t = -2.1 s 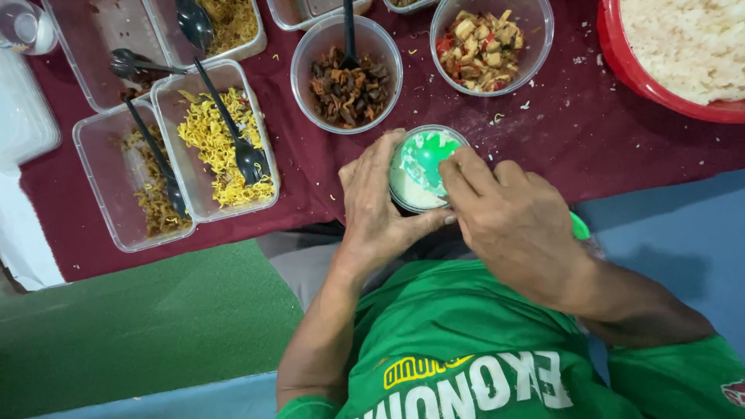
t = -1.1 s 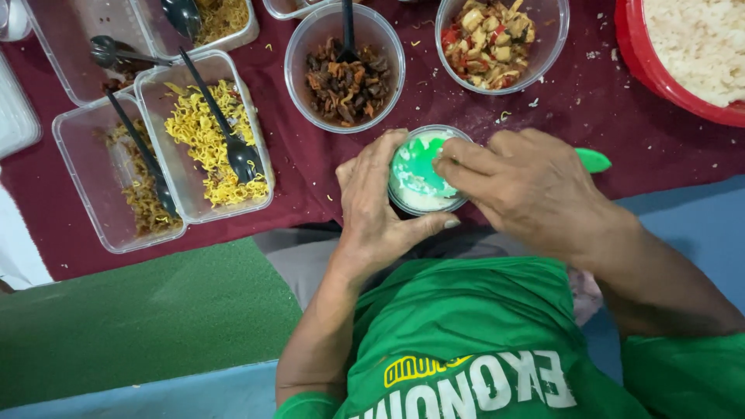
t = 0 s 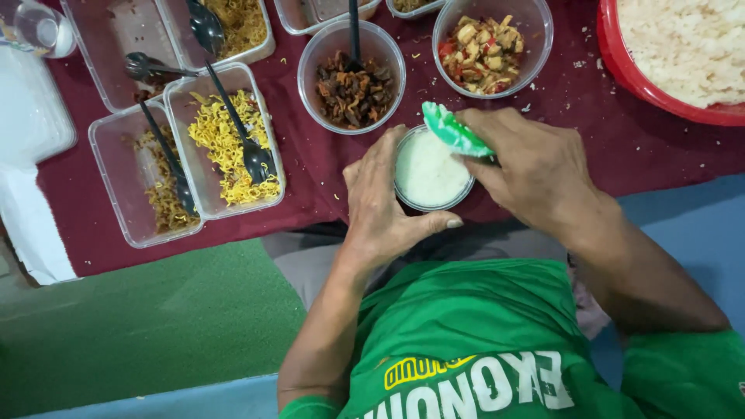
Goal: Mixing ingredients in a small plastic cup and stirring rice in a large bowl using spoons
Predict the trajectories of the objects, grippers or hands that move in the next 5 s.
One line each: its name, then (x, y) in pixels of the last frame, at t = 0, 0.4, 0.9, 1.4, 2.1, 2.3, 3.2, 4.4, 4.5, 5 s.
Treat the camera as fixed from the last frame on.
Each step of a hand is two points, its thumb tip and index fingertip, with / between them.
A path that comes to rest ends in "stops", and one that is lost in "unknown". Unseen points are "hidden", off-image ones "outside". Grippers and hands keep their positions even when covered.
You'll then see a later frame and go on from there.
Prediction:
green plastic rice spoon: (456, 133) (437, 176) (431, 159) (429, 159) (424, 165) (421, 165) (457, 132) (431, 163) stops
right hand: (456, 152)/(460, 114) (461, 205)/(447, 176) (448, 194)/(446, 158) (457, 191)/(458, 186) (463, 179)/(433, 162) (457, 185)/(429, 163) (452, 157)/(459, 111) (463, 198)/(451, 164) (461, 196)/(452, 169) (465, 184)/(446, 163)

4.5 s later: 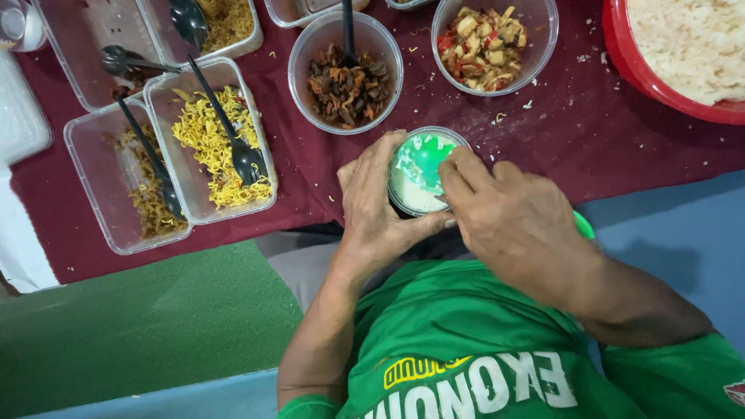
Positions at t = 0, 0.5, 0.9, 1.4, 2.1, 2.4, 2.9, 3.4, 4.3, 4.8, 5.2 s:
green plastic rice spoon: (428, 163) (425, 164) (419, 166) (484, 167) (445, 168) (436, 170) (431, 155) (433, 155) (471, 150) (458, 132) (445, 175)
right hand: (460, 197)/(451, 170) (465, 185)/(445, 164) (452, 181)/(431, 164) (469, 187)/(485, 136) (456, 199)/(450, 168) (459, 203)/(454, 178) (454, 201)/(446, 158) (449, 189)/(452, 167) (478, 177)/(475, 143) (458, 154)/(463, 113) (464, 205)/(453, 174)

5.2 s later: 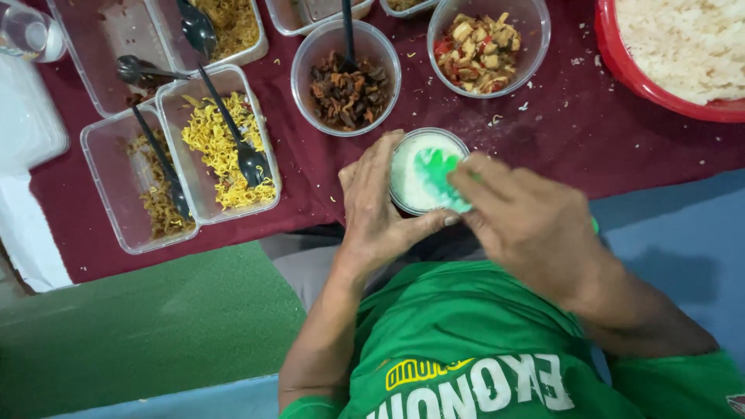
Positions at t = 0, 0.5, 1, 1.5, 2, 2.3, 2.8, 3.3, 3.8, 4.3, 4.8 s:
green plastic rice spoon: (441, 176) (429, 170) (427, 162) (425, 163) (423, 167) (419, 170) (468, 166) (447, 154) (429, 162) (425, 160) (423, 164)
right hand: (461, 205)/(449, 174) (454, 198)/(451, 176) (455, 201)/(447, 164) (457, 192)/(452, 180) (464, 180)/(443, 166) (460, 185)/(431, 171) (459, 185)/(470, 144) (453, 184)/(452, 153) (452, 199)/(449, 168) (445, 196)/(445, 169) (455, 190)/(447, 173)

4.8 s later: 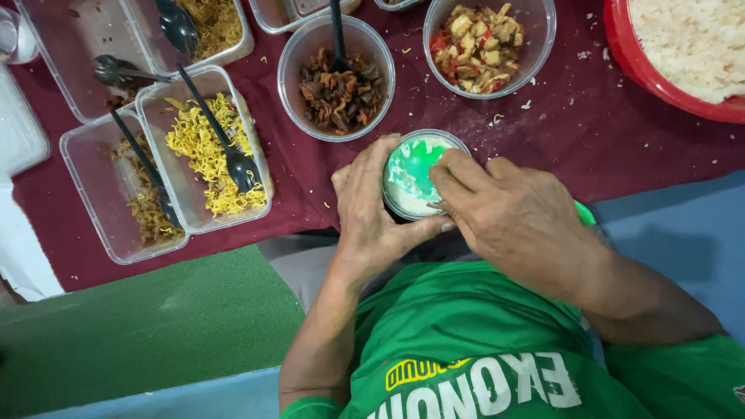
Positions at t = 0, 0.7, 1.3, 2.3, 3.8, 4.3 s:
green plastic rice spoon: (419, 169) (460, 155) (443, 132) (419, 166) (436, 164) (456, 138)
right hand: (452, 196)/(445, 179) (467, 179)/(467, 149) (438, 165)/(449, 117) (444, 199)/(444, 173) (456, 196)/(445, 163) (460, 165)/(461, 124)

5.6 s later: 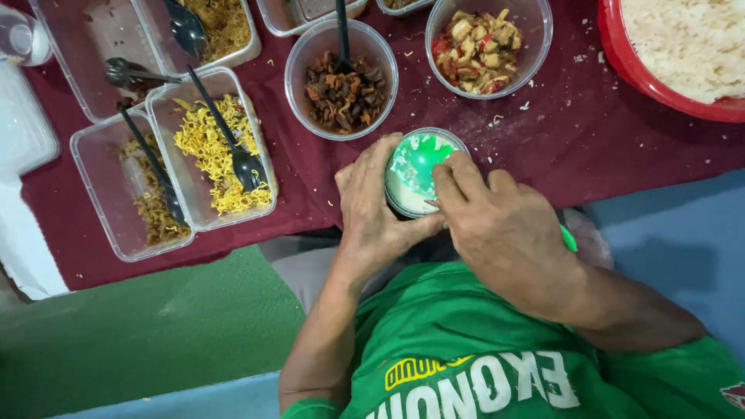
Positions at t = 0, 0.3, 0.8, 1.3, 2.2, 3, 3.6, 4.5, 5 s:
green plastic rice spoon: (421, 164) (423, 166) (420, 170) (444, 161) (437, 168) (425, 164) (421, 166) (418, 170) (442, 162)
right hand: (456, 201)/(444, 166) (456, 201)/(448, 178) (458, 189)/(436, 167) (459, 187)/(455, 161) (457, 194)/(447, 170) (450, 203)/(441, 167) (452, 196)/(450, 184) (464, 185)/(434, 170) (461, 188)/(446, 166)

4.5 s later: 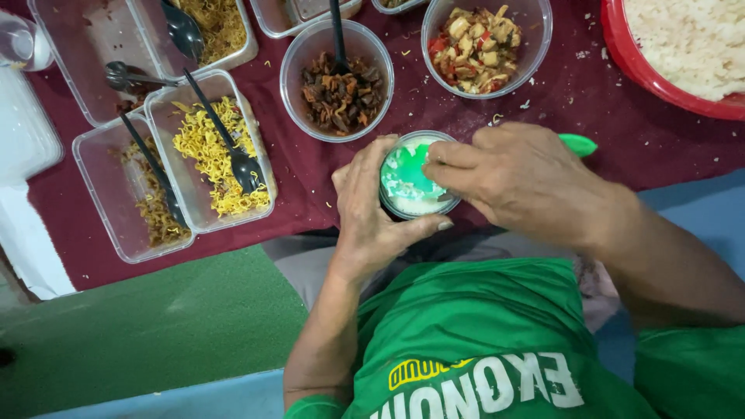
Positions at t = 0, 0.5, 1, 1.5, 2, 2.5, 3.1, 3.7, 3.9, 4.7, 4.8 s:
green plastic rice spoon: (414, 171) (437, 164) (449, 137) (427, 186) (420, 163) (415, 164) (414, 168) (466, 146) (474, 144) (441, 156) (428, 180)
right hand: (461, 186)/(431, 172) (457, 190)/(441, 168) (454, 160)/(452, 120) (444, 217)/(437, 190) (434, 197)/(440, 167) (450, 195)/(442, 175) (452, 186)/(428, 163) (472, 174)/(474, 136) (461, 170)/(470, 132) (453, 190)/(444, 154) (447, 217)/(436, 181)

